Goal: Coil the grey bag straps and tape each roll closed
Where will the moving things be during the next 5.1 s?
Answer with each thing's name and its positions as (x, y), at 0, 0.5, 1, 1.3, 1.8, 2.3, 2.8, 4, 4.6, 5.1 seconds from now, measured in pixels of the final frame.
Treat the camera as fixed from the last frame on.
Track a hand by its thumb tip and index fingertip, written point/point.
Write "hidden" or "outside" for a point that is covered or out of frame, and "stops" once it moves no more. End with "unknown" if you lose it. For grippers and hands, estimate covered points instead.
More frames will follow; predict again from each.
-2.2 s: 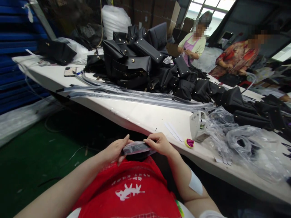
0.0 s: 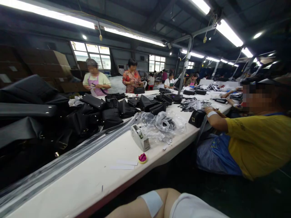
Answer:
white paper strip: (122, 167) (122, 167) (122, 167) (122, 167) (122, 167) (122, 167) (122, 167) (122, 167) (115, 169) (115, 165)

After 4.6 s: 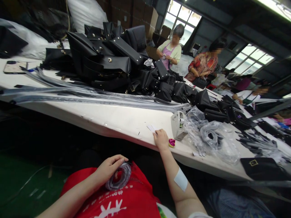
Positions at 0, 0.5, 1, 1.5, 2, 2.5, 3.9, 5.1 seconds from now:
grey plastic-sleeved bag strap: (119, 177) (119, 177) (116, 176) (122, 148) (124, 147) (125, 145) (120, 180) (123, 184)
white paper strip: (151, 129) (153, 127) (122, 181) (125, 160) (122, 141) (123, 147) (128, 162) (126, 174)
left hand: (126, 158)/(128, 161) (125, 159)/(127, 162) (118, 161)/(122, 160) (121, 150)/(125, 142) (124, 150)/(128, 142) (123, 148)/(127, 141) (129, 166)/(129, 166) (132, 184)/(130, 182)
right hand: (155, 133)/(156, 132) (157, 132)/(155, 133) (129, 182)/(129, 182) (123, 155)/(125, 161) (126, 149)/(124, 151) (127, 148)/(125, 153) (127, 166)/(133, 166) (129, 171)/(134, 173)

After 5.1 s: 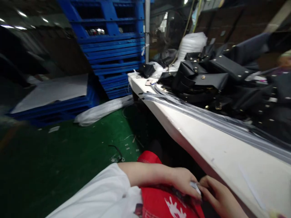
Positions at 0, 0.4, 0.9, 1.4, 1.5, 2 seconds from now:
grey plastic-sleeved bag strap: (189, 193) (191, 169) (201, 172) (204, 177) (203, 178) (205, 174)
white paper strip: (196, 187) (200, 166) (201, 171) (204, 176) (205, 177) (209, 175)
piece of clear tape: hidden hidden hidden outside outside (255, 199)
left hand: (199, 202)/(195, 198) (204, 165)/(204, 165) (205, 166)/(203, 166) (209, 172)/(205, 169) (210, 173)/(206, 169) (213, 173)/(210, 168)
right hand: (198, 187)/(202, 194) (205, 182)/(200, 167) outside outside outside (264, 201)/(257, 202)

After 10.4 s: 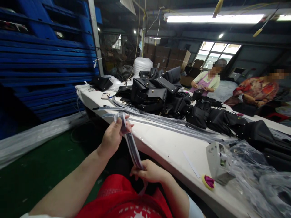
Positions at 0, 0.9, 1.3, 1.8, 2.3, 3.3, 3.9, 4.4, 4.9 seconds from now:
grey plastic-sleeved bag strap: (127, 133) (133, 142) (134, 131) (147, 146) (146, 170) (144, 192) (144, 193) (142, 191) (146, 192)
white paper strip: (191, 165) (191, 165) (191, 165) (191, 165) (191, 165) (186, 157) (171, 163) (152, 188) (152, 178)
left hand: (122, 121)/(131, 121) (133, 131)/(133, 143) (130, 121)/(136, 127) (154, 156)/(148, 156) (148, 151)/(149, 169) (152, 175)/(152, 181) stops
right hand: (135, 171)/(132, 174) (154, 150)/(151, 149) (149, 154)/(150, 157) (168, 143)/(159, 150) (152, 164)/(148, 164) (190, 163)/(191, 163) (175, 169)/(174, 169) (153, 195)/(157, 201) (153, 182)/(154, 182)

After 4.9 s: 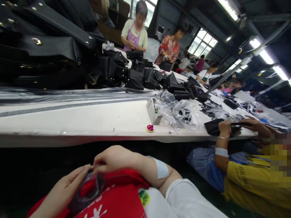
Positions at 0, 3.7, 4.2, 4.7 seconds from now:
grey plastic-sleeved bag strap: (89, 189) hidden hidden (81, 166)
white paper strip: (91, 171) hidden (78, 188) (49, 183)

